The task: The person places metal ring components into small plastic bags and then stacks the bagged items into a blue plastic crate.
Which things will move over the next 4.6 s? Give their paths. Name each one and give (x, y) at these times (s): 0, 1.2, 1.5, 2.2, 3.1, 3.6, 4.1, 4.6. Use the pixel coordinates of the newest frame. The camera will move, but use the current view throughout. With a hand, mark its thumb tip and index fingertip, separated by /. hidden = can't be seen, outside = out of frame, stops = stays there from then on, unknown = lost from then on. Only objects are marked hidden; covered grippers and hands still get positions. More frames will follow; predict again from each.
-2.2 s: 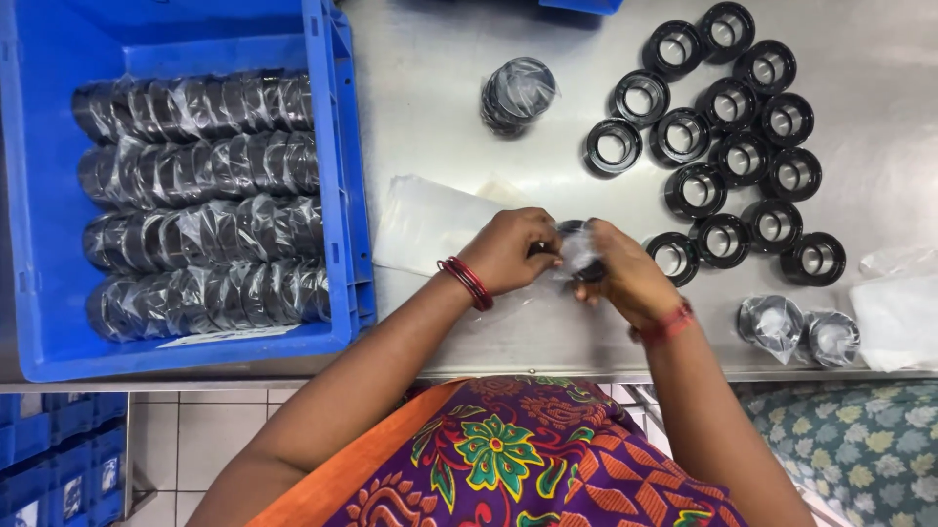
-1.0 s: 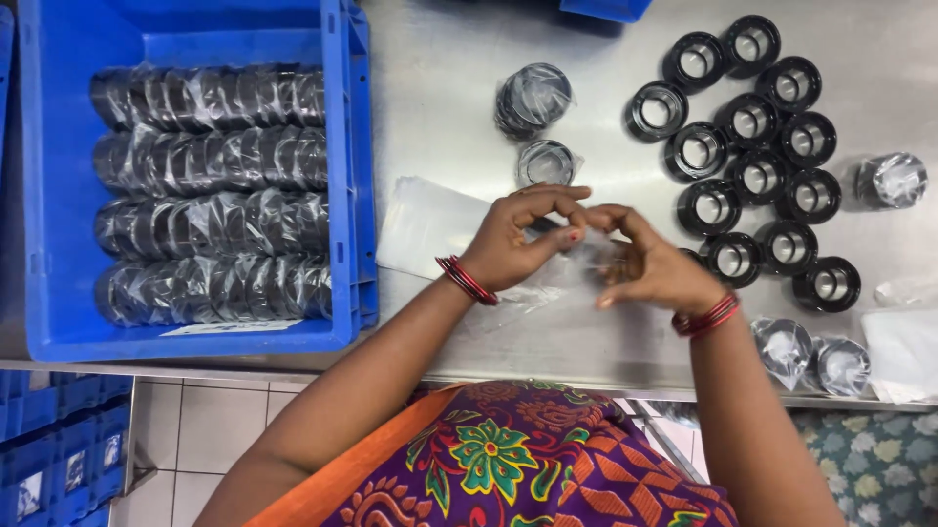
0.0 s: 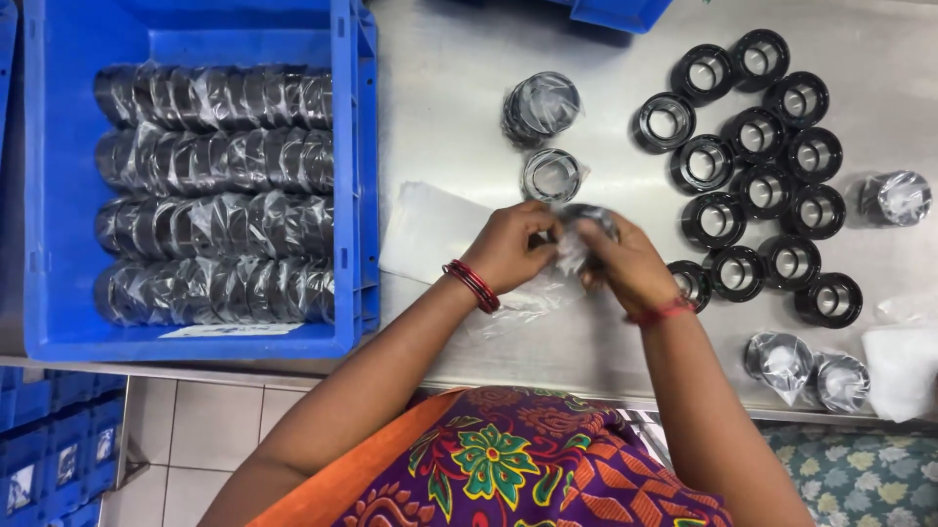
black metal ring: (589, 227) (548, 178) (548, 178) (548, 178) (548, 178) (548, 178) hidden hidden
black metal ring: (664, 123) (580, 279) (549, 257) (534, 237) (599, 229) (573, 223) (551, 175) (551, 175)
black metal ring: (686, 285) (686, 285) (686, 285) (686, 285) (686, 285) (686, 285) (657, 288) (676, 269)
small clear plastic bag: (577, 242) (548, 178) (548, 178) (548, 178) (548, 178) (548, 178) hidden hidden
small clear plastic bag: hidden (521, 299) (523, 289) (534, 270) (632, 244) (562, 234) (551, 175) (551, 175)
left hand: (558, 256)/(557, 242) (545, 265)/(542, 262) (538, 250)/(536, 248) (518, 203)/(520, 207) (626, 248)/(621, 237) (554, 259)/(552, 238) (540, 292)/(544, 287) (557, 274)/(559, 271)
right hand: (589, 222)/(569, 219) (584, 279)/(585, 248) (570, 277)/(569, 248) (578, 254)/(585, 254) (580, 249)/(597, 207) (572, 226)/(574, 222) (674, 286)/(694, 254) (625, 276)/(693, 232)

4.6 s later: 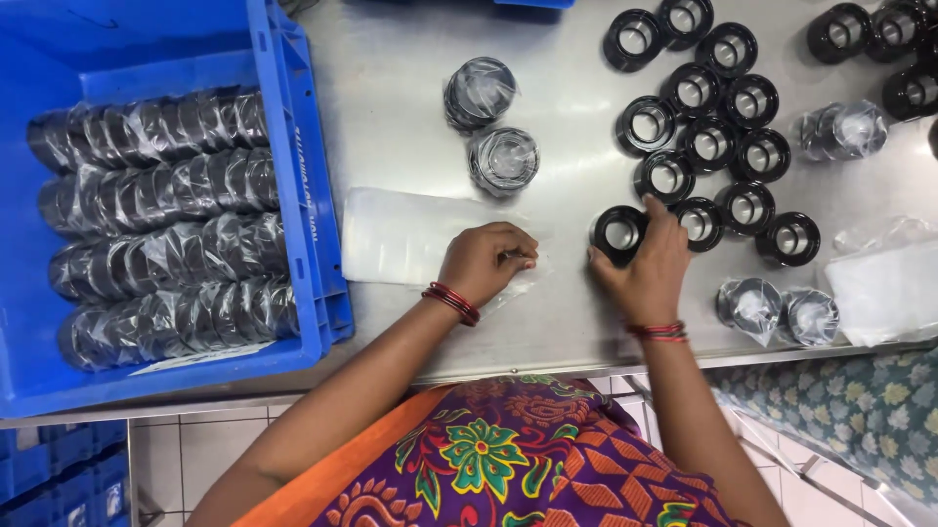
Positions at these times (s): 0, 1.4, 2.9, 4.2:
black metal ring: (621, 234) (546, 233) (594, 220) (556, 173)
black metal ring: (664, 177) (664, 177) (664, 177) (626, 228)
small clear plastic bag: (510, 281) (546, 239) (596, 219) (556, 173)
left hand: (528, 261)/(530, 257) (512, 189)/(513, 192) (456, 301)/(470, 281) (516, 241)/(511, 242)
right hand: (596, 253)/(653, 199) (585, 234)/(593, 231) (607, 238)/(610, 220) (607, 263)/(625, 203)

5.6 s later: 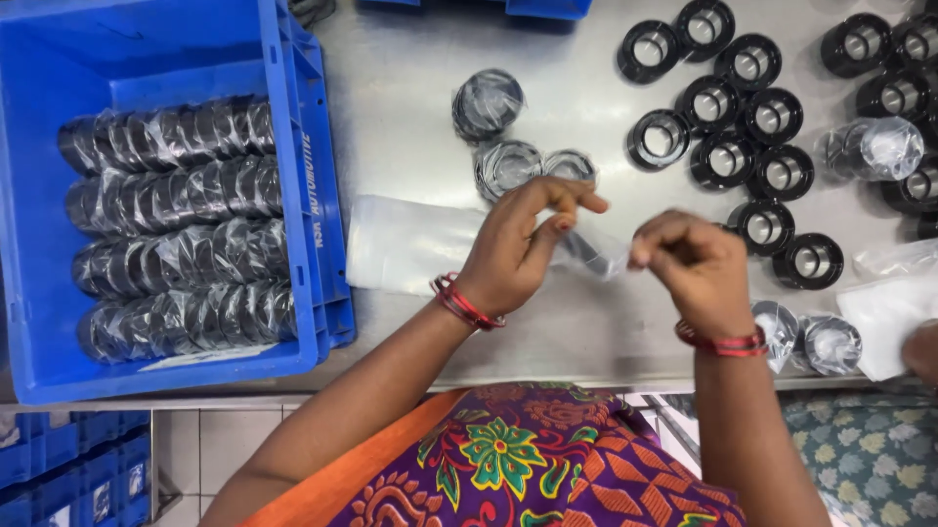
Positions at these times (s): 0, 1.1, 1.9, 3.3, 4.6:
black metal ring: (589, 252) (569, 226) (573, 171) stops
black metal ring: (660, 139) (660, 139) (653, 163) (538, 252) (594, 230)
small clear plastic bag: (594, 255) (561, 241) (573, 171) stops
left hand: (571, 209)/(565, 210) (545, 262)/(542, 251) (556, 288)/(552, 278) (516, 235)/(517, 239) (570, 281)/(571, 269)
right hand: (634, 249)/(639, 248) (571, 228)/(557, 230) (645, 206)/(666, 139) (562, 273)/(573, 247) (572, 255)/(578, 241)

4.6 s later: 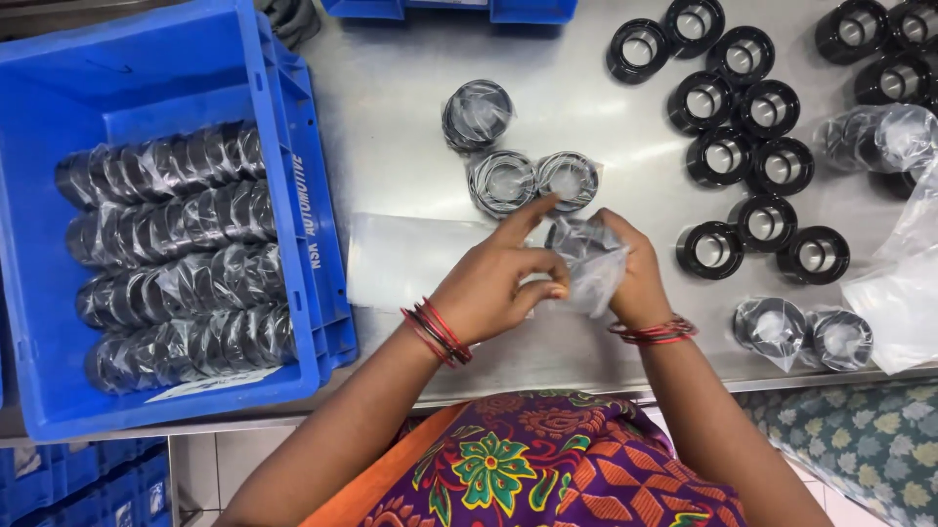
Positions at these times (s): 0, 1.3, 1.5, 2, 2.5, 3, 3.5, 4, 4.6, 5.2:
black metal ring: (583, 246) (574, 177) stops
black metal ring: (711, 250) (623, 301) (592, 301) (566, 278) (561, 274) (601, 271) (592, 264) (628, 183) stops
black metal ring: (720, 157) (720, 157) (720, 157) (720, 157) (720, 157) (720, 157) (720, 157) (720, 151) (634, 287) (567, 278)
small clear plastic bag: hidden (547, 290) (547, 292) (544, 292) (557, 278) (645, 286) (597, 277) (628, 183) stops
small clear plastic bag: hidden hidden hidden hidden hidden hidden hidden hidden (567, 272) (543, 288)
left hand: (564, 296)/(565, 283) (555, 281)/(554, 279) (558, 288)/(559, 283) (549, 286)/(548, 282) (549, 250)/(546, 251) (634, 278)/(614, 279) (564, 295)/(567, 284) (541, 291)/(538, 280) (556, 283)/(554, 278) (549, 286)/(551, 276)
right hand: (569, 266)/(575, 250) (631, 332)/(635, 261) (596, 306)/(599, 260) (569, 286)/(571, 267) (576, 287)/(591, 272) (595, 306)/(615, 226) (610, 262)/(598, 259) (653, 210)/(681, 155) (631, 316)/(624, 255) (579, 286)/(577, 263)

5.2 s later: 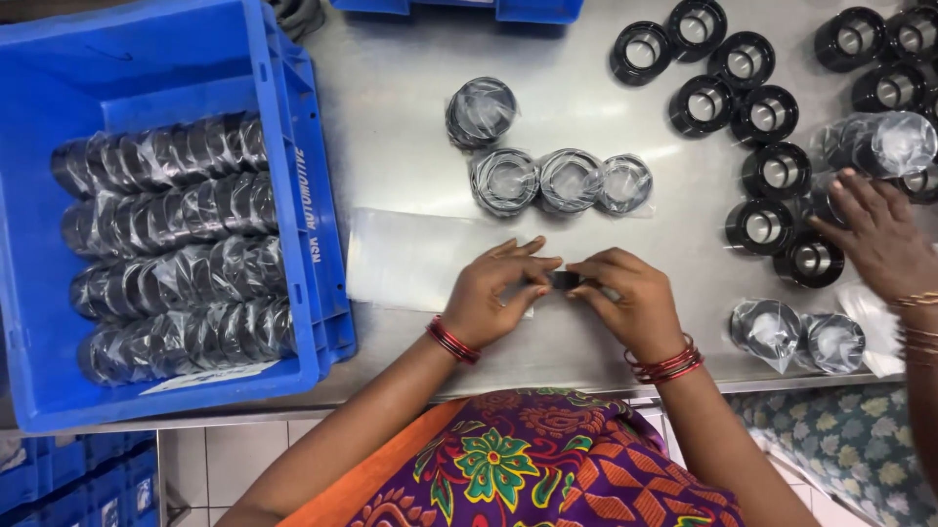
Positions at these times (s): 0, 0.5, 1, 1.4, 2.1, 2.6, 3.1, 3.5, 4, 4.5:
black metal ring: (563, 278) (552, 261) (560, 263) (590, 252) (625, 239) (628, 182) stops
black metal ring: (759, 227) (759, 227) (759, 227) (759, 227) (759, 227) (740, 216) (614, 298) (558, 278) (556, 264) (546, 247)
small clear plastic bag: (539, 288) (542, 269) (583, 265) (625, 280) (625, 239) (628, 182) stops
small clear plastic bag: hidden hidden hidden hidden hidden hidden (559, 279) (533, 293) (547, 268) (571, 252)
left hand: (545, 286)/(547, 277) (529, 251)/(530, 255) (554, 247)/(550, 249) (603, 258)/(588, 255) (543, 286)/(549, 266) (545, 292)/(542, 283) (559, 287)/(558, 280) (537, 284)/(541, 274) (536, 248)/(535, 252) (553, 226)/(550, 231)
right hand: (574, 287)/(573, 264) (579, 281)/(584, 257) (624, 280)/(627, 279) (579, 320)/(595, 223) (616, 252)/(619, 240) (704, 236)/(768, 202) (615, 325)/(607, 273) (574, 293)/(572, 270) (580, 283)/(585, 258) (618, 277)/(628, 275)

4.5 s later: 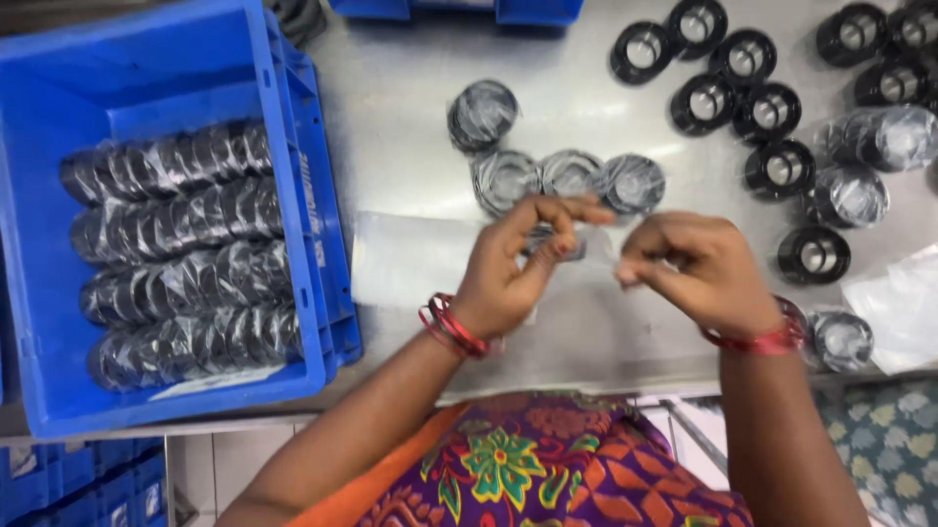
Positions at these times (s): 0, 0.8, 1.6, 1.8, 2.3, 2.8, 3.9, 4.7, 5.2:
black metal ring: (554, 244) (580, 254) (637, 165) stops
black metal ring: (778, 170) (778, 170) (763, 164) (734, 191) (580, 281) hidden hidden (666, 219) (666, 219)
black metal ring: (812, 255) (812, 255) (812, 255) (812, 255) (812, 255) (812, 255) (812, 255) (812, 255) (707, 262)
small clear plastic bag: (579, 249) (586, 267) (637, 165) stops
left hand: (560, 225)/(557, 229) (556, 289)/(561, 279) (543, 300)/(542, 293) (551, 271)/(547, 271) (556, 279)/(552, 274) (547, 265)/(548, 258) (626, 257)/(609, 247) (521, 296)/(528, 287) (557, 284)/(554, 284)
right hand: (626, 275)/(635, 272) (578, 269)/(573, 244) (734, 178)/(775, 137) (708, 221)/(757, 178) (588, 288)/(594, 270) (558, 276)/(559, 254) (580, 287)/(593, 228) (697, 265)/(723, 228) (680, 287)/(732, 253)

